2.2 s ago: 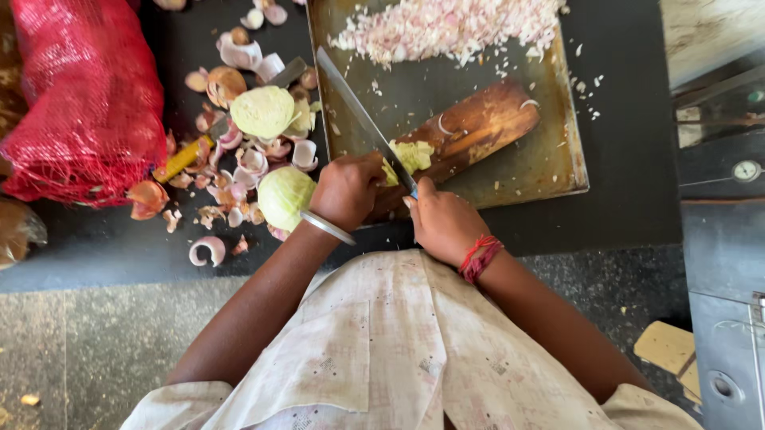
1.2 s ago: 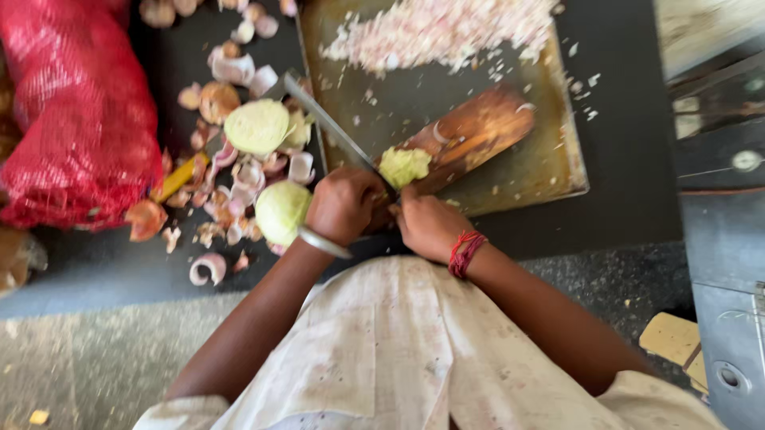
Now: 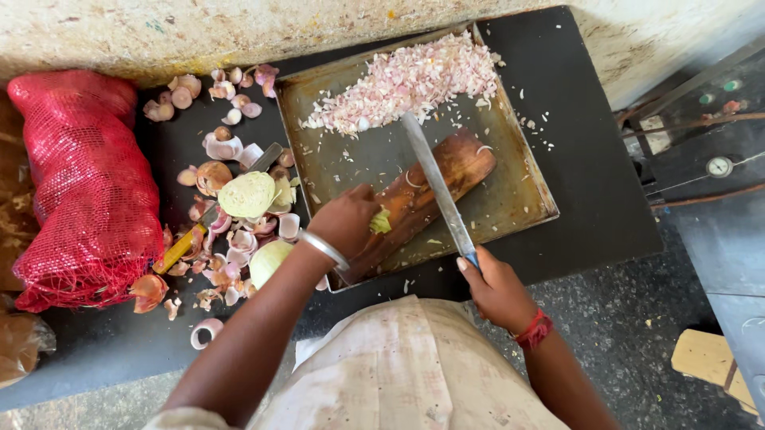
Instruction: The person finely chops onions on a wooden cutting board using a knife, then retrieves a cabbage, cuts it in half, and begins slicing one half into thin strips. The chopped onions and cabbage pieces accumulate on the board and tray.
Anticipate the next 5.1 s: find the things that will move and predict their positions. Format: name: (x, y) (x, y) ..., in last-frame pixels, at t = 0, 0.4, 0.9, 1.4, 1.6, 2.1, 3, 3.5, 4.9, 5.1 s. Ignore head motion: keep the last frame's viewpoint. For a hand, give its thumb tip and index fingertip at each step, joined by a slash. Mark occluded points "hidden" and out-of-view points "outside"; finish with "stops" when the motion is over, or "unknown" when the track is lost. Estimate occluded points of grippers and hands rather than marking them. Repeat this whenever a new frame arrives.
long knife with blue handle: (442, 195) (406, 191) (408, 204) (366, 184) (367, 183) (357, 181) (353, 186) (350, 188) (344, 188) (343, 194)
left hand: (375, 231)/(381, 215) (359, 209)/(366, 194) (369, 239)/(372, 211) (377, 233)/(378, 230) (379, 234)/(378, 228) (377, 230)/(372, 226) (370, 239)/(368, 233) (369, 240)/(364, 241) (371, 247)/(367, 241) (363, 248)/(358, 242)
right hand: (462, 261)/(463, 262) (435, 257)/(446, 258) (436, 262)/(447, 261) (403, 242)/(417, 236) (404, 244)/(420, 240) (398, 240)/(414, 237) (396, 248)/(412, 242) (392, 249)/(409, 245) (387, 244)/(402, 241) (394, 255)/(409, 250)

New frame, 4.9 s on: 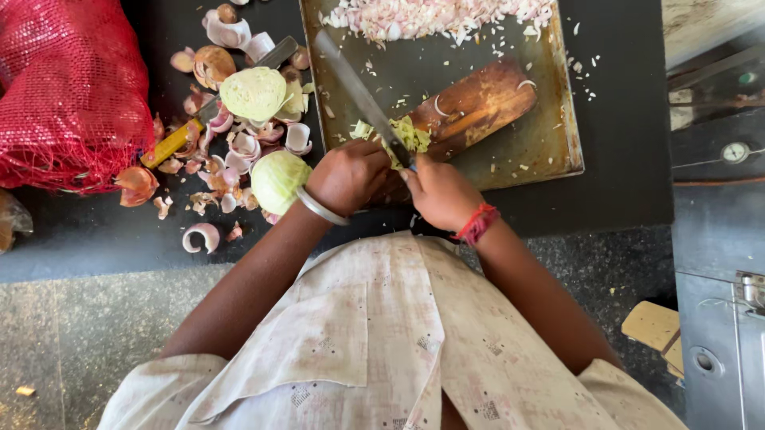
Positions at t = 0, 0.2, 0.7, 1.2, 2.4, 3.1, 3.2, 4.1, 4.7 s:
long knife with blue handle: (367, 105) (364, 112) (367, 110) (362, 115) (435, 111) (462, 133) (458, 130) (388, 120) (383, 120)
left hand: (388, 175)/(385, 169) (380, 175)/(376, 168) (384, 171)/(382, 166) (385, 169)/(386, 165) (390, 151)/(389, 137) (407, 137)/(409, 128) (400, 143)/(404, 134) (392, 179)/(401, 165) (393, 180)/(397, 172)
right hand: (404, 175)/(420, 174) (410, 188)/(426, 186) (404, 177)/(420, 178) (400, 189)/(417, 189) (459, 183)/(464, 193) (476, 205)/(477, 214) (472, 204)/(474, 214) (431, 195)/(445, 193) (420, 193)/(434, 193)

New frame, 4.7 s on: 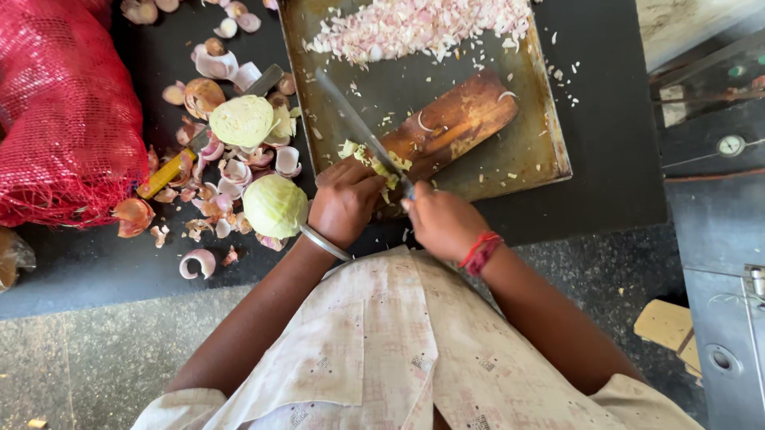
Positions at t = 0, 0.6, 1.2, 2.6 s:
long knife with blue handle: (366, 136) (347, 131) (350, 128) (386, 181)
bunch of sliced cabbage leaves: (382, 165) (386, 165) (380, 166) (407, 117)
left hand: (377, 195)/(381, 187) (376, 189)/(377, 179) (367, 188)/(364, 182) (352, 199)/(345, 184)
right hand: (406, 205)/(421, 205) (396, 194)/(410, 195) (396, 192)/(411, 191) (450, 214)/(469, 213)

